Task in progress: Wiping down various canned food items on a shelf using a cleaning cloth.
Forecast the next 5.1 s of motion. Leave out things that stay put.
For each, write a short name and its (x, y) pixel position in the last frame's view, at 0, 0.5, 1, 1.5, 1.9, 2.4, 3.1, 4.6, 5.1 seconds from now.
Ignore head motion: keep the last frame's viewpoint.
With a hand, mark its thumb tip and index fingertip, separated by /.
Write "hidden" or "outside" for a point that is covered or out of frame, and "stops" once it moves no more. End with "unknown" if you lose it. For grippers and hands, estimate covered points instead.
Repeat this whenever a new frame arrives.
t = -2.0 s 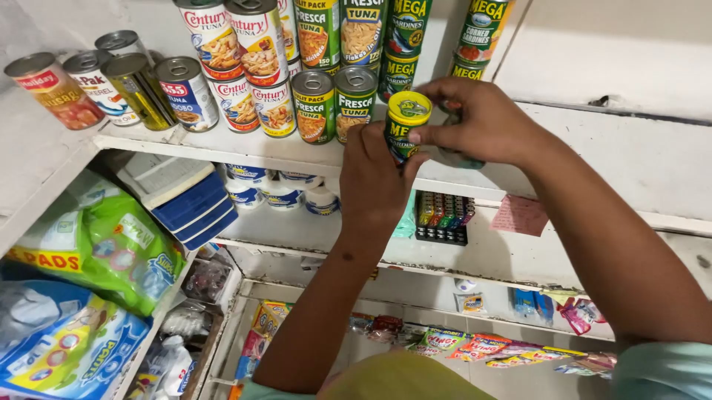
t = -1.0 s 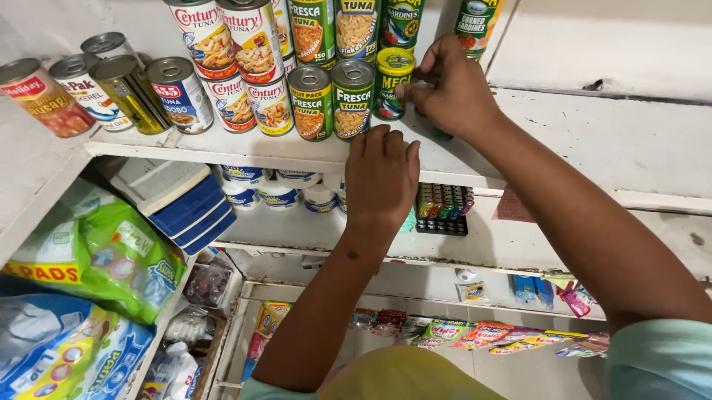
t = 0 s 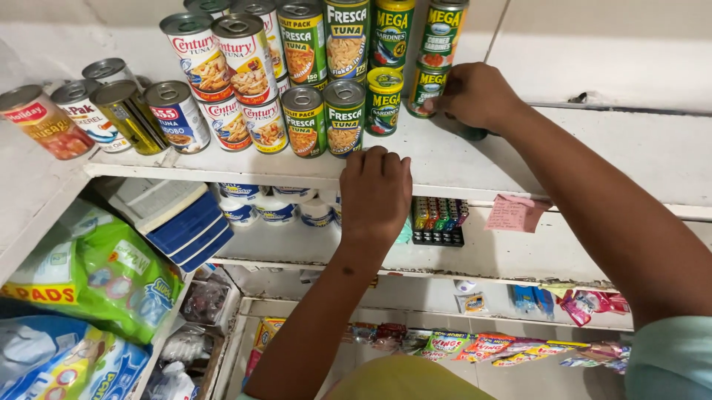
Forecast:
blue-green and grey cleaning cloth: (473, 131) (457, 128) (453, 126) (495, 123) (454, 135) hidden hidden hidden hidden
stack of two green Mega corned sardines cans: (435, 61) (420, 63) stops
green Fresca tuna flakes can: (344, 118) (344, 118) (344, 118) (344, 118) (344, 118) (344, 118) (363, 118) (370, 114) (372, 113)
left hand: (409, 164)/(395, 166) (408, 164)/(393, 165) (406, 164)/(392, 164) (404, 166)/(388, 168) (413, 179)/(400, 175) (380, 180)/(358, 149) (392, 180)/(370, 152) (361, 161)/(329, 130) (358, 161)/(325, 131)
right hand: (428, 109)/(441, 93) (415, 108)/(424, 88) (412, 110)/(434, 96) (446, 116)/(465, 86) (401, 114)/(425, 87) (405, 142)/(428, 116) (395, 152)/(416, 130) (363, 149)/(394, 141) (406, 112)/(440, 76)

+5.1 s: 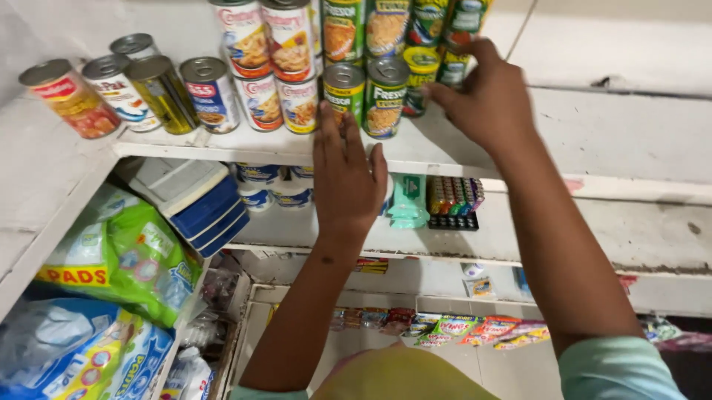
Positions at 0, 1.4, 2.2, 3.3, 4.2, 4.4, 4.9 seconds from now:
green Mega sardines can with yellow lid: (418, 80) (418, 84) (440, 81) hidden hidden hidden hidden
blue-green and grey cleaning cloth: hidden hidden (424, 255) outside outside outside outside
left hand: (377, 145)/(345, 113) (376, 153)/(372, 123) (419, 260)/(405, 238) outside outside outside outside
right hand: (426, 96)/(461, 60) (408, 100)/(430, 59) (424, 230)/(423, 218) outside outside outside outside

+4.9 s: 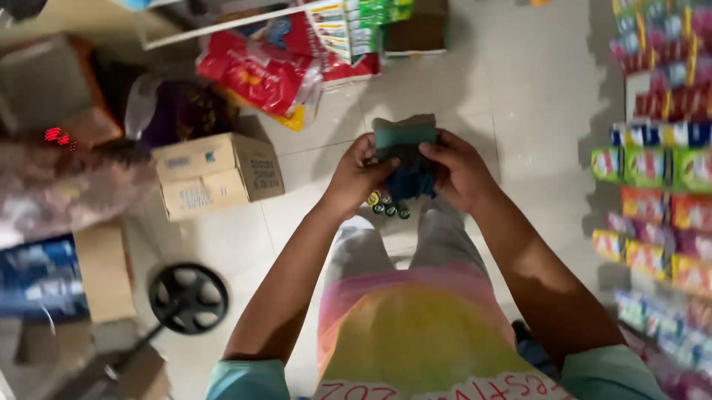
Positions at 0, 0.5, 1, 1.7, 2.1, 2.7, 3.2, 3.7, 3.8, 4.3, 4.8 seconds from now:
blue-green and grey cleaning cloth: (405, 156) (468, 142) (404, 123) (385, 103) (380, 106) (381, 79) (379, 100) (387, 115) (396, 99) (399, 99) (398, 108)
green can with green lid: hidden hidden hidden hidden hidden (378, 106) (378, 106) (378, 106) (378, 106) (379, 126) (381, 145)
left hand: (396, 162)/(393, 138) (424, 143)/(450, 145) (401, 138)/(398, 110) (378, 96)/(369, 79) (378, 102)/(374, 85) (370, 71)/(370, 62) (372, 96)/(372, 82) (371, 118)/(369, 106) (362, 122)/(361, 109) (364, 154)/(370, 140) (381, 173)/(383, 141)
right hand: (430, 144)/(420, 131) (526, 122)/(525, 109) (420, 104)/(399, 112) (393, 105)/(391, 104) (396, 105)/(400, 94) (398, 86)/(398, 82) (392, 95)/(386, 85) (393, 117)/(396, 109) (398, 106)/(402, 99) (401, 102)/(410, 97) (401, 111)/(409, 105)

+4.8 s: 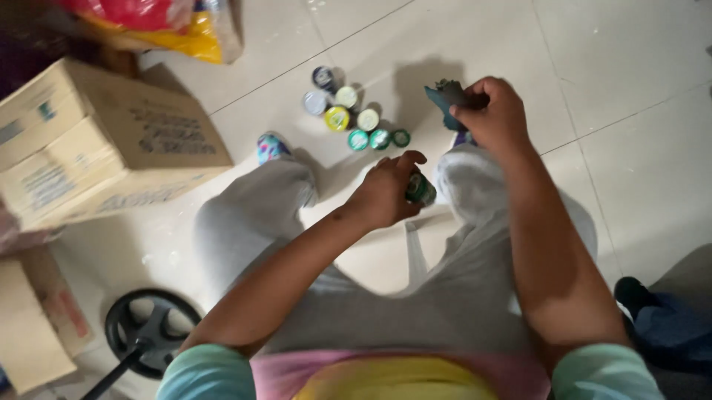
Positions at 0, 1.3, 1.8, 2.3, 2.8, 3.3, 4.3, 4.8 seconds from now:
blue-green and grey cleaning cloth: (449, 103) (455, 107) (458, 107) (446, 96) (447, 107) (444, 114) (444, 335) outside
green can with green lid: (418, 189) hidden hidden hidden outside stops
red Mega sardines can with yellow lid: (337, 119) (337, 119) (337, 119) (337, 119) (337, 119) (360, 173) (418, 311) outside
left hand: (417, 209)/(423, 163) (382, 140)/(391, 128) (388, 139)/(395, 125) (382, 134)/(387, 124) (371, 130)/(377, 105) (355, 137)/(383, 118) (383, 284)/(435, 246) outside
right hand: (453, 110)/(467, 99) (461, 115)/(477, 109) (461, 115)/(477, 104) (450, 103)/(466, 92) (451, 111)/(465, 98) (448, 116)/(462, 103) (436, 358)/(461, 354) outside

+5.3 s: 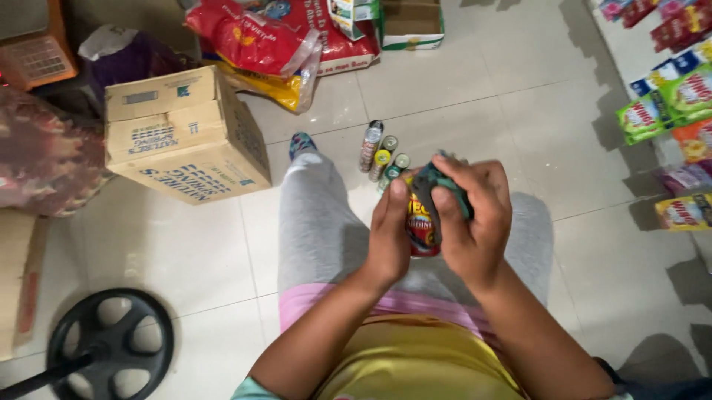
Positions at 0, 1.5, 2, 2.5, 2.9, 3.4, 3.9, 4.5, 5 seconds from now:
blue-green and grey cleaning cloth: (441, 191) (532, 234) (455, 252) (439, 257) (444, 259) (456, 269) (451, 279) (454, 261) (459, 235)
red Mega sardines can with yellow lid: (419, 219) (408, 218) (418, 230) (420, 220) (424, 228) (431, 241) (426, 275) (421, 238) (421, 238)
left hand: (392, 183)/(428, 170) (450, 235)/(423, 181) (442, 248)/(436, 196) (432, 233)/(434, 194) (438, 253)/(438, 207) (440, 262)/(445, 222) (439, 297)/(439, 252) (434, 260)/(431, 213) (430, 248)/(427, 212)
right hand: (432, 196)/(435, 171) (515, 243)/(520, 209) (438, 260)/(463, 219) (433, 251)/(435, 230) (433, 254)/(439, 232) (440, 271)/(446, 246) (441, 280)/(438, 256) (459, 267)/(440, 241) (455, 239)/(449, 215)

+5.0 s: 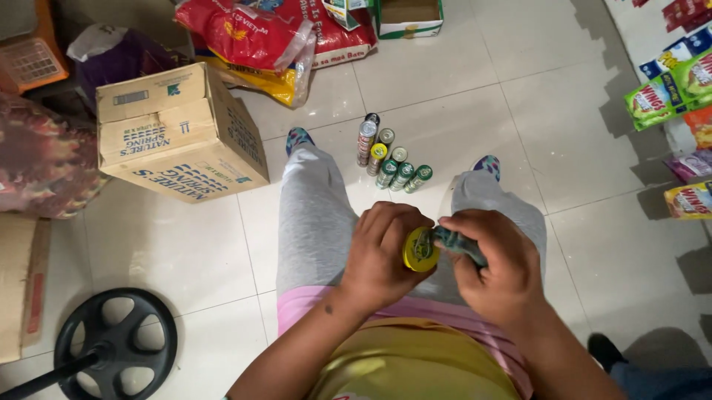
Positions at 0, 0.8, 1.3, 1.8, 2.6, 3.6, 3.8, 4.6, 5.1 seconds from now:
blue-green and grey cleaning cloth: (459, 243) (475, 243) (476, 239) (474, 240) (481, 251) (450, 264) (458, 262) (450, 257) (447, 269)
red Mega sardines can with yellow lid: (418, 249) (429, 238) (434, 244) (434, 246) (428, 239) (424, 246) (424, 246) (418, 242) (423, 247)
left hand: (431, 256)/(425, 221) (446, 245)/(441, 207) (445, 253)/(442, 215) (445, 261)/(442, 217) (446, 251)/(437, 209) (446, 259)/(439, 214) (444, 260)/(436, 215) (438, 258)/(430, 213) (441, 257)/(437, 217)
right hand: (456, 247)/(448, 224) (474, 249)/(462, 224) (483, 246)/(466, 220) (473, 242)/(465, 220) (471, 252)/(470, 229) (455, 260)/(443, 240) (460, 264)/(445, 242) (442, 257)/(437, 235) (448, 264)/(440, 243)

